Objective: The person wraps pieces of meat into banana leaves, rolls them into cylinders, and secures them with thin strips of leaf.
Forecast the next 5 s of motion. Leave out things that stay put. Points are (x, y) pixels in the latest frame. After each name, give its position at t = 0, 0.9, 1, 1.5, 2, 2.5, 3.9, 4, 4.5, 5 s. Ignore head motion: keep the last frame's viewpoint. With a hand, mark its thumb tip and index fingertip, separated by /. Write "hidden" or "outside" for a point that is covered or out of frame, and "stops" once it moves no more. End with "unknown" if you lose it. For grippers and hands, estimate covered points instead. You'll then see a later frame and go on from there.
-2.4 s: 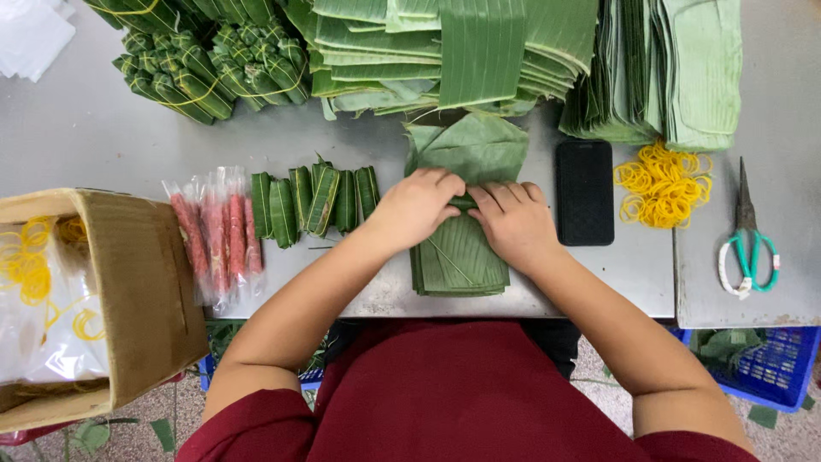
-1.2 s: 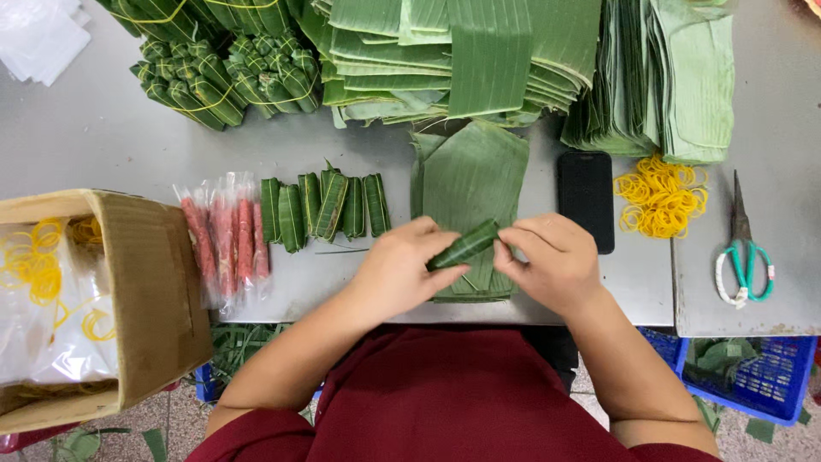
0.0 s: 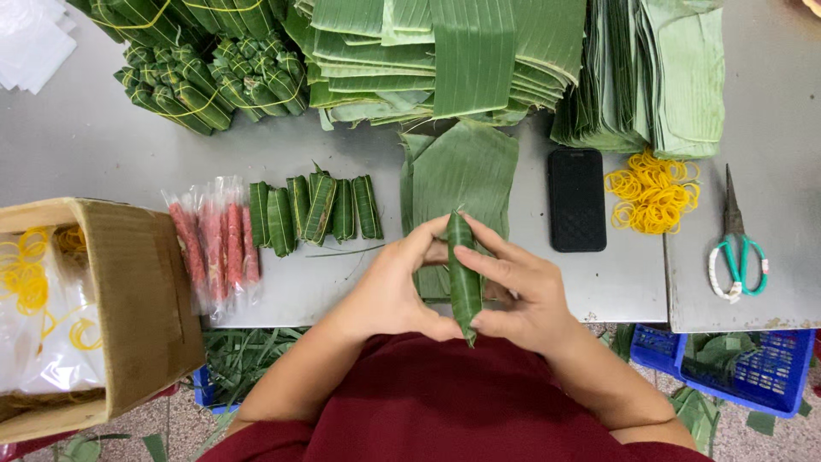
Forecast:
banana leaf roll: (463, 276) (460, 265) (474, 279) (493, 306) (497, 279) (483, 267) (455, 245) (458, 236) (452, 302) (279, 212)
yellow rubber band: hidden hidden hidden hidden hidden (533, 246) (454, 250) (469, 238) (456, 309) hidden
left hand: (460, 329)/(459, 218) (465, 302)/(473, 241) (471, 324)/(473, 237) (477, 333)/(504, 252) (494, 320)/(496, 236) (480, 317)/(485, 223) (470, 281)/(438, 200) (472, 279)/(445, 192) (433, 341)/(462, 241) (282, 259)/(287, 204)
right hand: (471, 316)/(466, 251) (475, 284)/(481, 246) (488, 261)/(478, 242) (505, 273)/(496, 263) (612, 201)/(614, 187) (557, 237)/(556, 235) (472, 272)/(444, 248) (473, 278)/(455, 241) (509, 235)/(484, 243) (714, 92)/(716, 107)

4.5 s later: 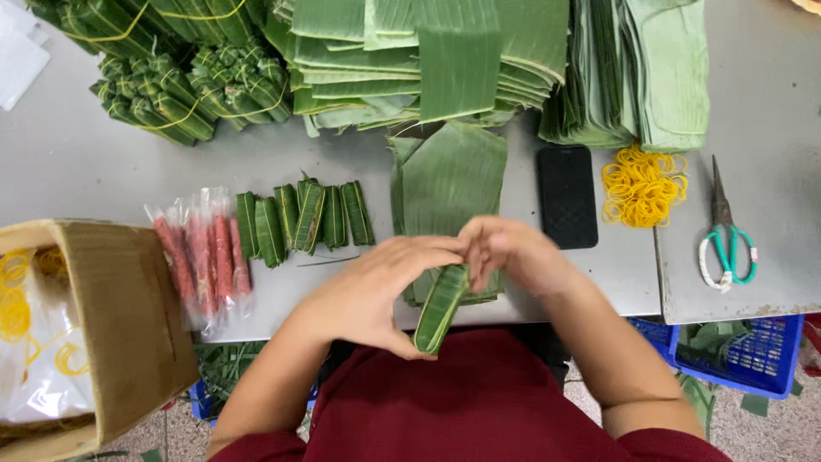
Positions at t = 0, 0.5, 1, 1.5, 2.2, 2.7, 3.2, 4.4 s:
banana leaf roll: (440, 308) (261, 223) (265, 230) stops
stack of pale banana leaves: (671, 73) (671, 77) (694, 67) (511, 233) (431, 230) stops
dark green leaf strip: (458, 59) (458, 59) (458, 59) (458, 59) (371, 123) (315, 163) (325, 183) outside
left hand: (423, 347)/(447, 246) (267, 270)/(270, 215) (425, 258)/(433, 218) (461, 276)/(453, 234) (416, 255)/(376, 199) (347, 189)/(362, 161) (301, 190)/(365, 169) outside
right hand: (496, 235)/(471, 244) (695, 81)/(697, 96) (730, 52)/(722, 33) (482, 286)/(488, 241) (458, 136)/(427, 67) (427, 182)/(382, 183) (394, 68)/(399, 70) (551, 220)/(573, 194)

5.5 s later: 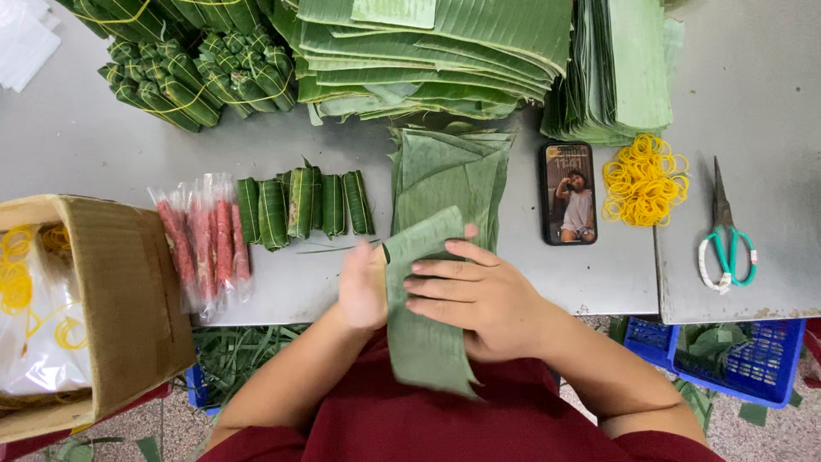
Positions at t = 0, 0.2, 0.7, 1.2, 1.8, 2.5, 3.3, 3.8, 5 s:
pale green leaf strip: (426, 298) (408, 326) (394, 259) (432, 214) (442, 216) stops
group of tied leaf rolls: (305, 203) (305, 203) (305, 203) (306, 191) (321, 153) (332, 161) stops
tied banana leaf roll: (249, 209) (249, 209) (249, 209) (244, 197) (257, 161) (264, 165) (268, 154) (369, 235) (443, 236)
bunch of plastic-wrapped meat sticks: (205, 244) (205, 244) (205, 244) (205, 244) (205, 244) (211, 176) (221, 190) stops
left hand: (407, 242)/(444, 233) (443, 290)/(453, 273) (367, 275)/(331, 242) (365, 215)/(296, 162) (357, 192)/(282, 139) (256, 198)/(198, 168) (274, 167)/(248, 174) (357, 217)/(381, 202) (444, 229)/(449, 223)
right hand: (456, 325)/(415, 311) (441, 303)/(437, 276) (479, 261)/(464, 243) (432, 274)/(409, 259) (436, 276)/(413, 259) (439, 279)/(415, 262) (429, 290)/(413, 262) (433, 246)/(432, 225) (449, 250)/(452, 247)

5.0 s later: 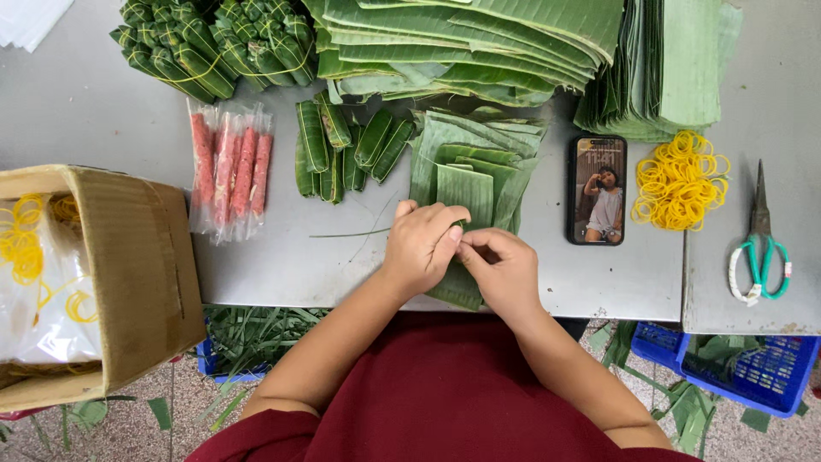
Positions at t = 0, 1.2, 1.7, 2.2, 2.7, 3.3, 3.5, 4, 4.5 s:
tied banana leaf roll: (455, 231) (463, 226) (308, 115) (324, 110) stops
plastic-wrapped pink meat stick: hidden hidden (188, 156) (188, 129) (452, 243) (453, 251) (450, 256) (454, 251) hidden
left hand: (457, 225)/(463, 219) (465, 222)/(469, 216) (320, 146)/(294, 112) (209, 147)/(185, 137) (432, 236)/(446, 229) (416, 247)/(424, 242) (420, 248)/(408, 255) (440, 279)/(441, 252) (456, 256)/(455, 242)
right hand: (461, 245)/(464, 242) (474, 228)/(476, 228) (444, 289)/(442, 253) (450, 290)/(448, 255) (482, 261)/(474, 254) (488, 258)/(484, 268) (483, 260)/(494, 274) (467, 284)/(465, 257) (471, 259)/(471, 237)

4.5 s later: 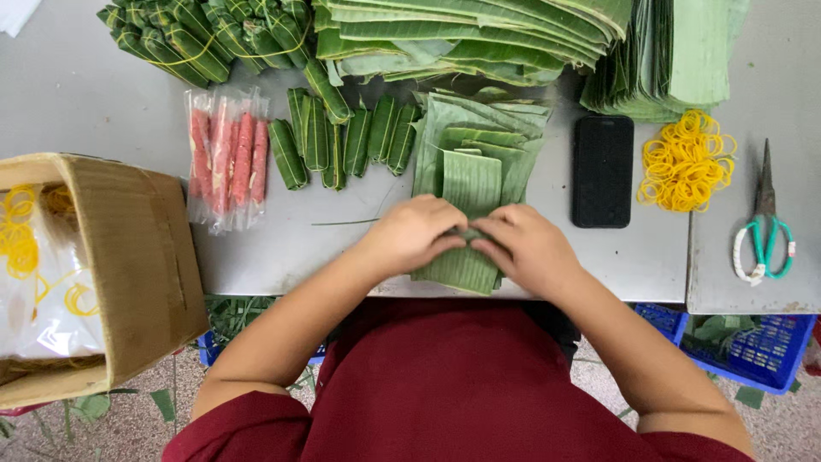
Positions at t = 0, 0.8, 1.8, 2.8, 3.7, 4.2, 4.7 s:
banana leaf roll: hidden hidden (466, 233) (467, 184) (451, 182) (493, 246) (479, 288)
left hand: (461, 243)/(459, 229) (451, 278)/(450, 259) (456, 247)/(458, 228) (460, 194)/(463, 171) (477, 201)/(473, 161) (474, 299)/(481, 180) (483, 308)/(499, 231)
right hand: (476, 246)/(476, 224) (481, 205)/(476, 178) (473, 250)/(475, 224) (477, 197)/(474, 169) (471, 231)/(478, 176) (488, 288)/(492, 213) (488, 322)/(468, 272)

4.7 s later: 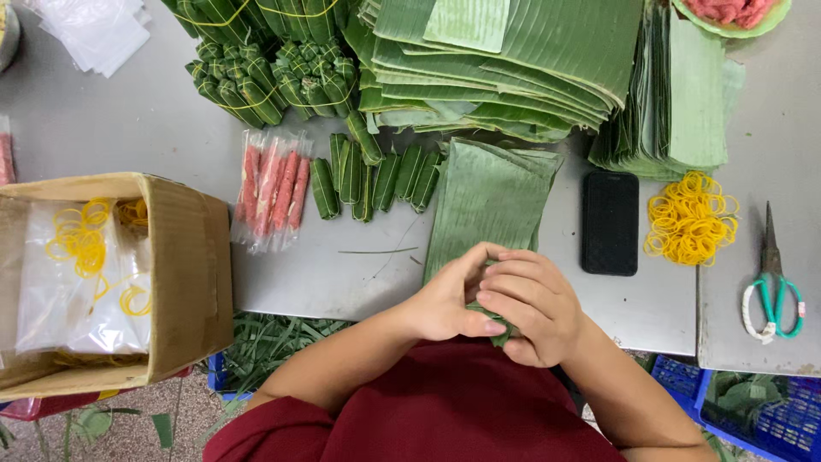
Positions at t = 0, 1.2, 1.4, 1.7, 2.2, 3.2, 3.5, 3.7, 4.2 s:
banana leaf roll: (494, 308) (525, 298) (534, 297) (504, 281) (503, 281) (446, 231) (461, 271) (457, 251) (446, 272)
yellow rubber band: hidden hidden hidden hidden (701, 223) (456, 273) (490, 258) (466, 261) (455, 273)
left hand: (498, 328)/(514, 259) (500, 327)/(539, 259) (520, 331)/(541, 254) (501, 328)/(505, 236) (501, 331)/(507, 234) (441, 251)/(453, 197) (484, 287)/(435, 237) (478, 292)/(443, 210) (450, 333)/(461, 223)
right hand: (502, 338)/(485, 291) (546, 270)/(537, 264) (573, 258)/(544, 254) (678, 228)/(687, 230) (685, 233)/(686, 230) (475, 318)/(478, 306) (511, 262)/(493, 215) (489, 280)/(465, 240) (481, 238)/(456, 236)

